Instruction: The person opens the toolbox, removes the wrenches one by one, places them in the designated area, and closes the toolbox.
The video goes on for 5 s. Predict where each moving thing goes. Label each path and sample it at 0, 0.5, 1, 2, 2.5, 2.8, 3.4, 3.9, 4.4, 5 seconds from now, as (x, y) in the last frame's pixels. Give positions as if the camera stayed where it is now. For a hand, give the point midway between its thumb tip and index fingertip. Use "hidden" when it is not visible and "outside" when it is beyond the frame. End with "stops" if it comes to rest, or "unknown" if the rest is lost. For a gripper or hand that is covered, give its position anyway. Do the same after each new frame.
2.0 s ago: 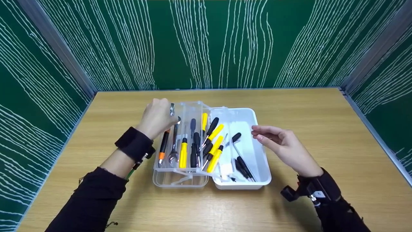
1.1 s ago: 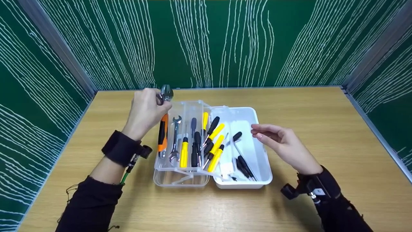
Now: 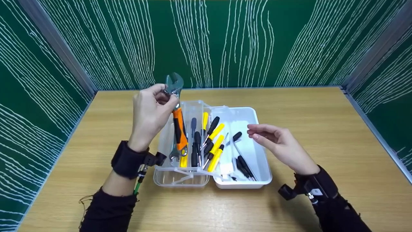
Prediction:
orange-handled adjustable wrench: (178, 114) (193, 119) (206, 122) (228, 135) (234, 137) (234, 137) (237, 137) (255, 129) (277, 126) (291, 129)
left hand: (183, 94) (196, 99) (209, 102) (231, 116) (237, 119) (238, 119) (236, 120) (220, 116) (198, 111) (187, 109)
right hand: (257, 131) (254, 133) (249, 135) (241, 143) (241, 146) (242, 147) (246, 145) (263, 135) (284, 130) (299, 132)

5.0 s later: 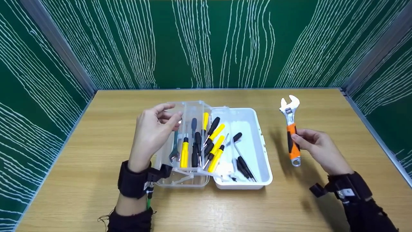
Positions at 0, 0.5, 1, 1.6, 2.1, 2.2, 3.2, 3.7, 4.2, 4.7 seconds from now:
orange-handled adjustable wrench: (292, 130) (299, 135) (298, 139) (298, 143) stops
right hand: (299, 133) (305, 136) (306, 139) (307, 142) (308, 144) (307, 144) (308, 144) (311, 132) (302, 124) (286, 124)

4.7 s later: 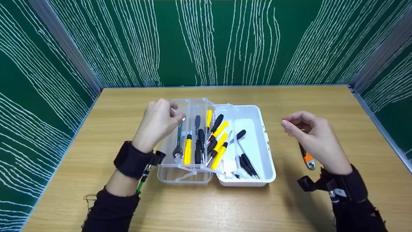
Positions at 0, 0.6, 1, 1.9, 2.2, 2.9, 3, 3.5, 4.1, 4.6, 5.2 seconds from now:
silver open-end wrench: (179, 135) (179, 135) (179, 135) (180, 135) (180, 135) (177, 135) (177, 135) (176, 135) (175, 136) (174, 132) (174, 125)
right hand: (290, 122) (270, 125) (262, 127) (251, 130) (250, 131) (247, 130) stops

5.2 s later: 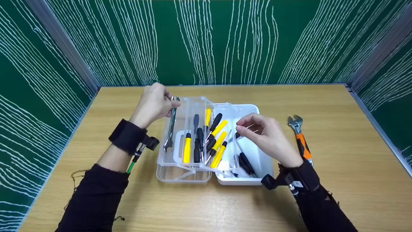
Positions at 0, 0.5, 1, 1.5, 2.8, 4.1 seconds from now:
silver open-end wrench: (173, 124) (174, 119) (181, 116) (189, 116) (207, 123) (214, 126)
left hand: (186, 104) (185, 96) (189, 91) (194, 91) (209, 100) (213, 104)
right hand: (245, 127) (241, 127) (236, 127) (232, 128) (221, 136) (225, 137)

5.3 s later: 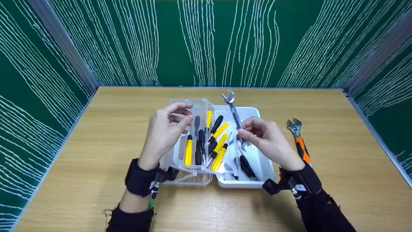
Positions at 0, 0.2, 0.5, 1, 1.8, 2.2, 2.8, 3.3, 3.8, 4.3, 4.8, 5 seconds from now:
silver open-end wrench: (237, 121) (243, 120) (254, 119) (270, 121) (295, 125) (308, 130) (315, 137) (317, 140) stops
left hand: (201, 112) (198, 113) (191, 115) (185, 116) (182, 118) (180, 118) (175, 116) (174, 117) stops
right hand: (246, 132) (252, 131) (262, 130) (278, 129) (303, 132) (314, 136) (321, 142) (324, 144) (326, 145) stops

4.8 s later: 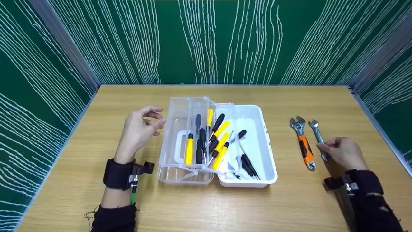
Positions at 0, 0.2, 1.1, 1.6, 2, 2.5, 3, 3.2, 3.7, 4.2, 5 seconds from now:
left hand: (172, 115) (172, 115) (171, 118) (171, 133) (168, 145) (178, 153) (176, 151) (176, 148) (174, 141) (173, 133) (175, 128)
right hand: (331, 145) (330, 146) (317, 132) (282, 127) (272, 128) stops

